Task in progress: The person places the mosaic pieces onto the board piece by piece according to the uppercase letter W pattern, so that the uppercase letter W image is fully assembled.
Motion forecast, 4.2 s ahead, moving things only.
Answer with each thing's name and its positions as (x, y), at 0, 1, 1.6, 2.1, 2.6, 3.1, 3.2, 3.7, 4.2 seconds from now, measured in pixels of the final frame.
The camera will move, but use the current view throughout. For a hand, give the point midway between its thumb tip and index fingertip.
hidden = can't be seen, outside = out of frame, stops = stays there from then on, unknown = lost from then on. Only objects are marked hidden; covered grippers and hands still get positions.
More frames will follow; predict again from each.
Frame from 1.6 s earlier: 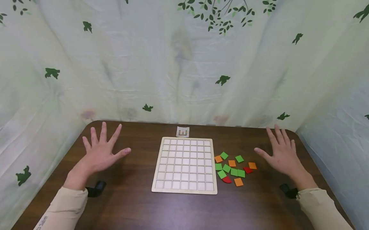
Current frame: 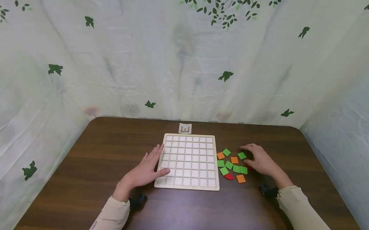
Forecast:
green square tile: (242, 156) (238, 153) (226, 148) (216, 149) (209, 150) (205, 151) stops
left hand: (161, 156) (160, 166) (160, 167) unknown
right hand: (236, 154) (233, 153) (222, 149) (210, 149) (204, 150) (200, 151) stops

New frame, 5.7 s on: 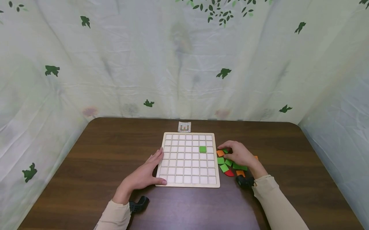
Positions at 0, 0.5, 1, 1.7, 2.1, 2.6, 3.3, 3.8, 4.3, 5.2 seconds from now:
orange square tile: (220, 153) (220, 153) (221, 152) (217, 151) (214, 152) (210, 153) (206, 155) stops
right hand: (215, 152) (215, 153) (216, 152) (213, 152) (209, 152) (205, 154) (200, 156) (199, 156) (198, 156) (207, 154)

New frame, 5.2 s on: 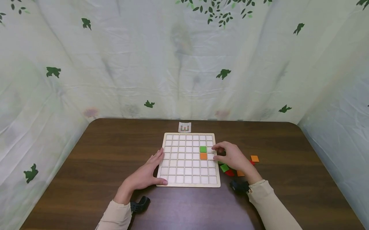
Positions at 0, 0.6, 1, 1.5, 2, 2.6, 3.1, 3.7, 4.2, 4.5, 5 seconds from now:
green square tile: (229, 150) (229, 150) (229, 150) (228, 150) (227, 149) (227, 149) (224, 149) (219, 153) (214, 157) (212, 158) (209, 161)
right hand: (207, 154) (217, 151) (221, 150) (223, 150) (222, 149) (222, 150) (219, 149) (214, 154) (209, 158) (207, 159) (204, 161)

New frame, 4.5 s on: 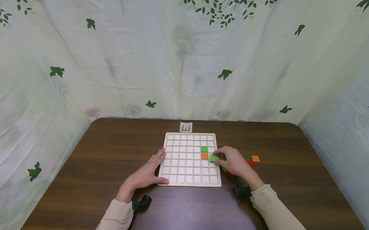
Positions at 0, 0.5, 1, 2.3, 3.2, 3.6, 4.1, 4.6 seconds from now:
green square tile: (213, 158) (210, 161) (207, 162) stops
right hand: (208, 159) (205, 161) (202, 162) (199, 163) (211, 159) (224, 159) (238, 160) (244, 162)

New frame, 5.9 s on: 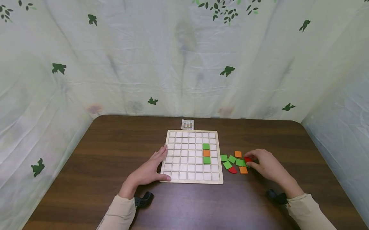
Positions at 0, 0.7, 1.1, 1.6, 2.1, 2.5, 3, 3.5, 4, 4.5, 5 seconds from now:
red quarter-circle tile: (248, 160) (233, 162) (226, 164) (219, 166) (213, 167) (210, 168) (209, 168) stops
right hand: (240, 161) (225, 164) (219, 166) (211, 169) (206, 170) (203, 170) stops

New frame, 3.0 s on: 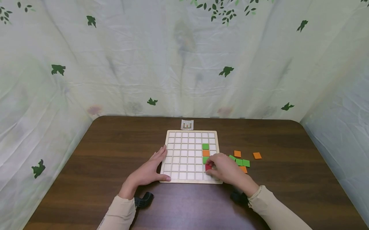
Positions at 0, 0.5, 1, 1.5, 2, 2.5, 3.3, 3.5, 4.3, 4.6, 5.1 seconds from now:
right hand: (201, 170) (201, 171) (203, 169) (202, 172) (201, 170) (201, 168) (219, 159) (225, 158) (240, 161) (241, 164) (241, 164)

